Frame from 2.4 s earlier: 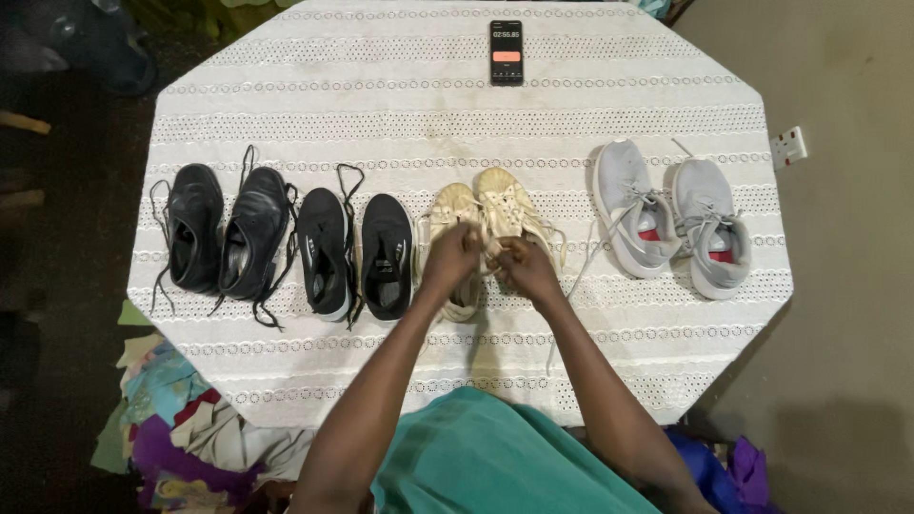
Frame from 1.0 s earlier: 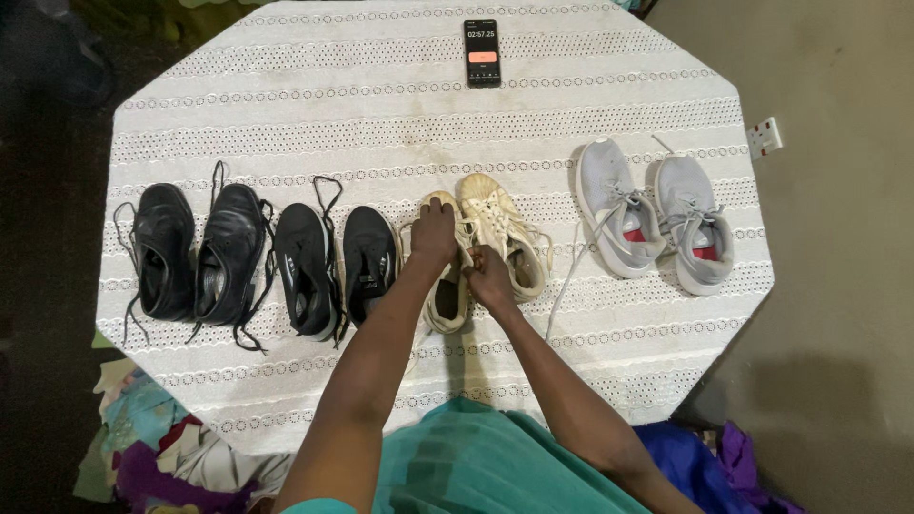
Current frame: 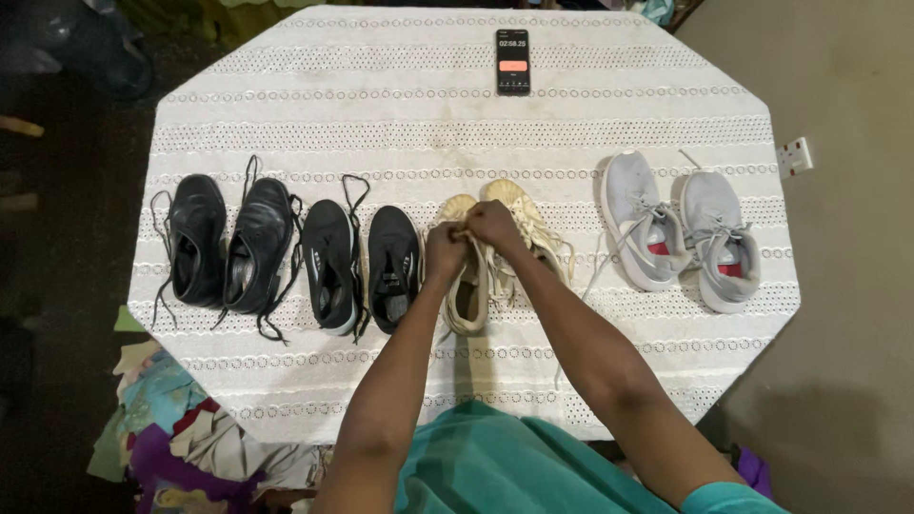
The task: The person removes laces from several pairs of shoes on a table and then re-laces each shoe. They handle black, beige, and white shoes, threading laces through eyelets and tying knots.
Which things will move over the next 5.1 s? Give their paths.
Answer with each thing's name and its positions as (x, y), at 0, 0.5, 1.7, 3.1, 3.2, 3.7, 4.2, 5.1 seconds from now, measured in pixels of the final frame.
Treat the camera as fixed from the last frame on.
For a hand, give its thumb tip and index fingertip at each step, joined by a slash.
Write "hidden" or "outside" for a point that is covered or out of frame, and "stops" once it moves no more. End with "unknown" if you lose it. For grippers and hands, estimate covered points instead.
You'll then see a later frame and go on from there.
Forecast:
cream shoelace: (460, 234) (456, 220) (440, 223) (457, 228) (466, 219) (465, 216) (464, 216) (476, 219)
left hand: (462, 234)/(461, 228) (449, 209)/(451, 204) (435, 202)/(442, 195) (447, 266)/(438, 251) (446, 265)/(435, 246) (458, 227)/(449, 222) (457, 217)/(466, 206) (459, 234)/(464, 223)
right hand: (468, 219)/(470, 221) (474, 232)/(468, 223) (461, 260)/(455, 250) (470, 219)/(471, 217) (478, 211)/(482, 210) (478, 220)/(482, 206) (480, 213)/(473, 214) (491, 209)/(484, 193)

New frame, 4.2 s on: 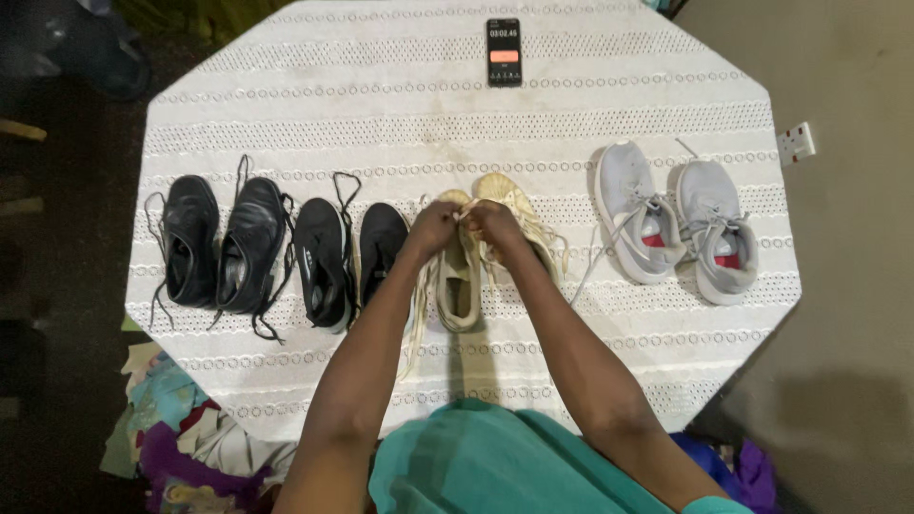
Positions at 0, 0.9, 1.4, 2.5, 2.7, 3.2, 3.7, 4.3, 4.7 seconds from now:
cream shoelace: (460, 214) (471, 218) (451, 242) (463, 232) (466, 227) (453, 216) (454, 219) (456, 215) (446, 211)
left hand: (453, 215)/(462, 204) (454, 233)/(458, 222) (444, 236)/(453, 227) (458, 230)/(456, 218) (464, 228)/(460, 207) (449, 214)/(442, 215) (457, 226)/(456, 220) (454, 222)/(454, 209) (440, 205)/(446, 206)
right hand: (476, 211)/(469, 212) (485, 207)/(479, 192) (470, 261)/(466, 257) (468, 269)/(469, 240) (481, 261)/(486, 243) (472, 222)/(470, 205) (457, 208)/(459, 212) (467, 214)/(466, 208) (456, 207)/(453, 198)

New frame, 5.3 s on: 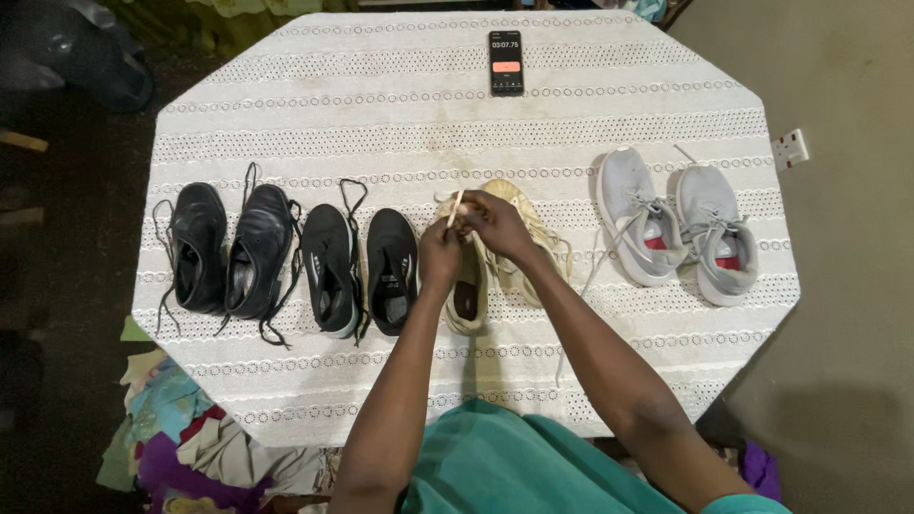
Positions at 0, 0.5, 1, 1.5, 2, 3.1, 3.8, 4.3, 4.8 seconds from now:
cream shoelace: (456, 210) (419, 253) (445, 283) (453, 270) (451, 264) (462, 344) (484, 382) (438, 358) (419, 370)
left hand: (454, 227)/(459, 218) (400, 244)/(407, 236) (420, 270)/(424, 265) (442, 229)/(436, 227) (440, 274)/(440, 268) (449, 383)/(465, 353) (465, 360)/(469, 334) (395, 343)/(400, 350) (415, 345)/(441, 342)
right hand: (460, 213)/(457, 203) (447, 270)/(437, 264) (476, 283)/(459, 277) (466, 260)/(466, 254) (450, 234)/(442, 242) (455, 294)/(438, 309) (501, 362)/(494, 372) (481, 376)/(482, 392) (425, 359)/(418, 370)

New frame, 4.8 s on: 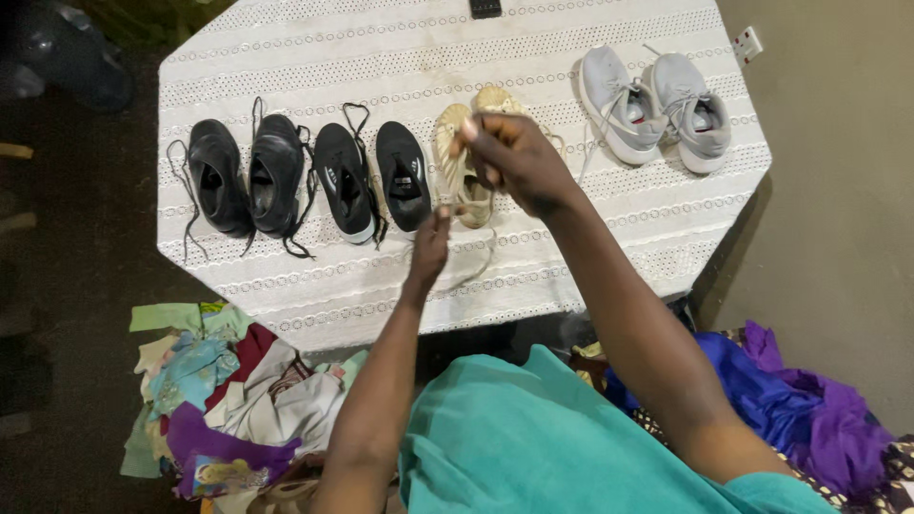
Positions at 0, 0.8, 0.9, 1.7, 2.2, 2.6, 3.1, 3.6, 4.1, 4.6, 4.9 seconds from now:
beige shell-toe sneaker: (503, 117) (503, 117) (503, 117) (503, 117) (503, 117) (521, 128) (529, 136) (535, 145) (526, 146) (534, 142) (540, 147)
cream shoelace: (454, 200) (482, 183) (482, 183) (480, 155) (439, 138) stops
cream shoelace: (512, 127) (512, 127) (512, 127) (512, 127) (512, 127) (512, 127) (512, 127) (523, 156) (529, 150) stops
left hand: (442, 212)/(463, 215) (469, 250)/(478, 279) (470, 253)/(475, 284) (488, 242)/(481, 231) (533, 209)/(529, 207) (523, 184)/(505, 169) (530, 173)/(506, 148) (528, 153)/(523, 138) (529, 146)/(528, 136) (524, 139)/(520, 130) (523, 142)/(513, 131)
right hand: (469, 127)/(461, 154) (490, 78)/(485, 84) (494, 56)/(499, 73) (492, 98)/(494, 87) (522, 192)/(518, 183) (546, 153)/(557, 136) (552, 172)/(553, 157) (541, 146)/(543, 136) (544, 164)/(550, 145) (554, 150)/(561, 123) (544, 138)/(546, 137)

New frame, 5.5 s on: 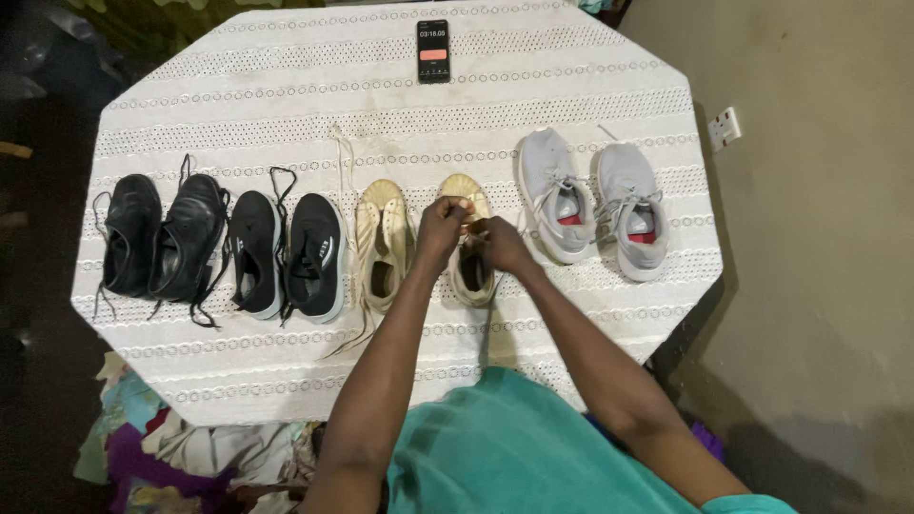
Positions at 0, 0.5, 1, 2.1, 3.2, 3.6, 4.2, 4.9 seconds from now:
cream shoelace: (466, 221) (469, 236) (473, 223) (466, 230) (465, 228) (474, 220) (491, 225) (517, 226)
left hand: (462, 204)/(467, 206) (466, 254)/(462, 248) (466, 226)/(463, 233) (458, 257)/(451, 233) (462, 256)/(455, 231) (464, 230)/(465, 224) (476, 232)/(479, 229) (501, 261)/(505, 261)
right hand: (477, 241)/(473, 227) (475, 233)/(475, 227) (484, 234)/(485, 212) (487, 255)/(494, 241) (476, 229)/(478, 223) (482, 225)/(486, 217) (496, 212)/(486, 204) (523, 183)/(513, 184)

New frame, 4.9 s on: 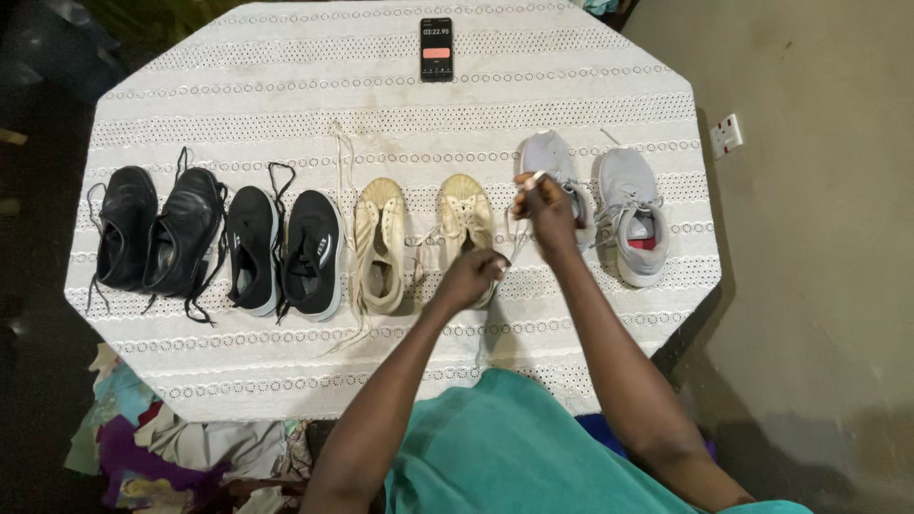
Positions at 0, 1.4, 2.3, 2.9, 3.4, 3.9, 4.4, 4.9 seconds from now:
cream shoelace: (518, 228) (466, 227) (463, 215) (450, 194) (444, 214) (455, 227) (474, 221) (480, 230)
left hand: (501, 263)/(505, 263) (459, 221)/(449, 221) (456, 212)/(462, 206) (443, 179)/(445, 168) (424, 217)/(429, 205) (454, 263)/(436, 239) (469, 235)/(468, 222) (473, 241)/(466, 224)
right hand: (526, 185)/(516, 185) (473, 236)/(473, 221) (474, 228)/(475, 224) (470, 217)/(467, 212) (466, 212)/(465, 206) (474, 232)/(471, 215) (482, 220)/(483, 214) (485, 237)/(486, 230)

